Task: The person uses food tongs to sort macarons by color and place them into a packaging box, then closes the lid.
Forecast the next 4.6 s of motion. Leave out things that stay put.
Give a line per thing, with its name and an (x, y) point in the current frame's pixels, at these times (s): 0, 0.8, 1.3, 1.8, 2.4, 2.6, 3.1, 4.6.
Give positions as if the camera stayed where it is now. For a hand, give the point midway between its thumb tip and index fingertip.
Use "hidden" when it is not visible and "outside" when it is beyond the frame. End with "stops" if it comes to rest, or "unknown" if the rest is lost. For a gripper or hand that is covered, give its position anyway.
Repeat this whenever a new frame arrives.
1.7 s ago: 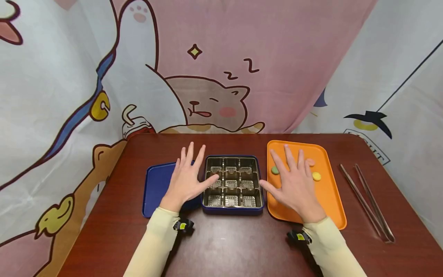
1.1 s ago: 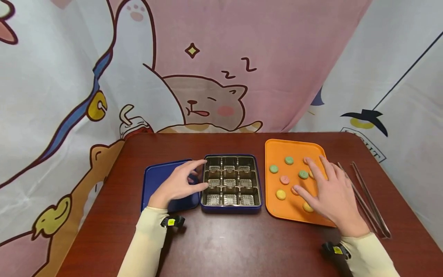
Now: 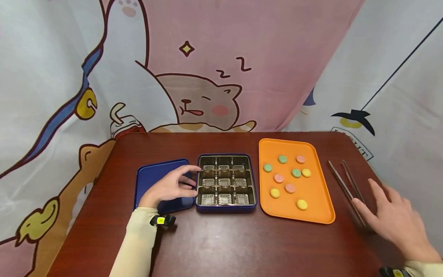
metal tongs: (352, 195) (351, 193) (349, 191) (353, 185) (339, 186) (335, 188) (334, 192) (331, 193)
right hand: (371, 190) (366, 210) (369, 209) (376, 204) (363, 201) (360, 202) (356, 206) (354, 210)

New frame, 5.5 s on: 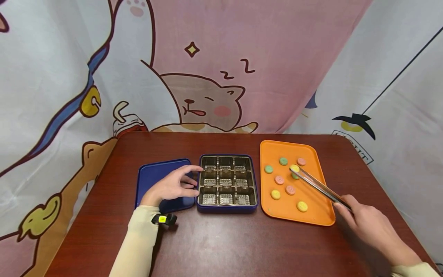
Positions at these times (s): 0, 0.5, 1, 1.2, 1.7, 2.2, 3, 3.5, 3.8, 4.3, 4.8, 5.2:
metal tongs: (323, 189) (306, 188) (280, 190) (271, 192) (248, 198) (239, 201) (241, 200) (257, 198) (273, 196) (295, 198) (303, 200) (304, 205)
yellow macaron: (295, 168) (275, 168) (250, 174) (241, 177) (217, 188) (209, 195) (207, 198) stops
right hand: (343, 206) (328, 204) (303, 205) (293, 201) (273, 209) (265, 211) (268, 210) (283, 208) (299, 210) (322, 214) (329, 218) (330, 222)

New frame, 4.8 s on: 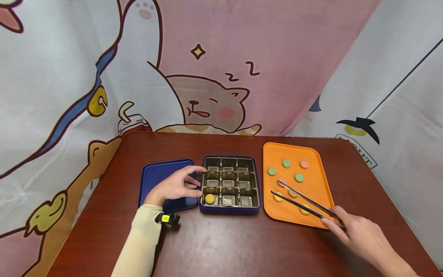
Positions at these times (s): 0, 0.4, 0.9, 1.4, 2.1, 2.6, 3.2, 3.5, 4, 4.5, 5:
metal tongs: (306, 203) (307, 207) (307, 210) (307, 211) (306, 211) (307, 207) (302, 201) (296, 198) (284, 196) (270, 194) (255, 192)
yellow macaron: (278, 197) (278, 197) (278, 197) (278, 196) (278, 196) (278, 191) (274, 184) (267, 183) (254, 181) (241, 181) (226, 181)
right hand: (332, 222) (333, 226) (332, 228) (332, 228) (332, 228) (333, 225) (328, 220) (322, 217) (309, 213) (292, 204) (279, 205)

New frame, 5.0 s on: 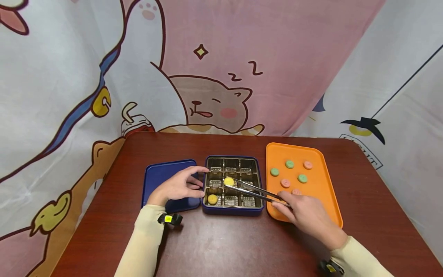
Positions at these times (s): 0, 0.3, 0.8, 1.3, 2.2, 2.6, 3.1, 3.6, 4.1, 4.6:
metal tongs: (258, 192) (249, 190) (243, 186) (242, 185) (270, 186) (290, 189) (307, 196) (323, 205) (336, 216) (340, 224)
yellow macaron: (228, 182) (221, 180) (217, 180) (214, 184) stops
right hand: (282, 206) (275, 202) (270, 198) (270, 198) (294, 199) (314, 205) (333, 213) (346, 222) (360, 233) (365, 241)

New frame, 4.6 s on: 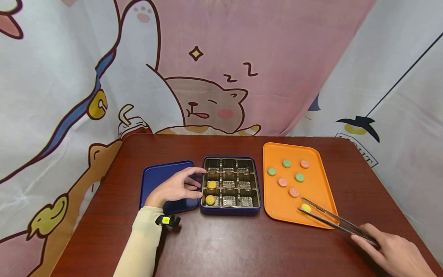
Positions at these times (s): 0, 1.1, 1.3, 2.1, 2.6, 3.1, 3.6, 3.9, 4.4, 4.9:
metal tongs: (337, 222) (339, 223) (339, 223) (335, 220) (322, 210) (302, 197) (281, 187) (269, 181) (248, 172) (240, 168)
yellow macaron: (305, 209) (304, 205) (304, 204) (301, 201) (290, 192) (271, 182) (251, 174) (240, 170) (222, 164) (215, 164)
right hand: (361, 238) (362, 239) (361, 238) (358, 236) (343, 223) (324, 211) (303, 200) (288, 192) (272, 183) (264, 178)

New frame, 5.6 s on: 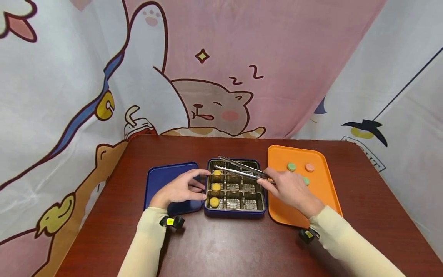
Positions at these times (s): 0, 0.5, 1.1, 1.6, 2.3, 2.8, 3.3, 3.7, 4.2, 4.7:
metal tongs: (243, 169) (250, 169) (274, 171) (292, 176) (315, 195) (327, 206) (330, 213) stops
right hand: (269, 181) (276, 184) (297, 184) (315, 191) (338, 209) (349, 220) (351, 227) stops

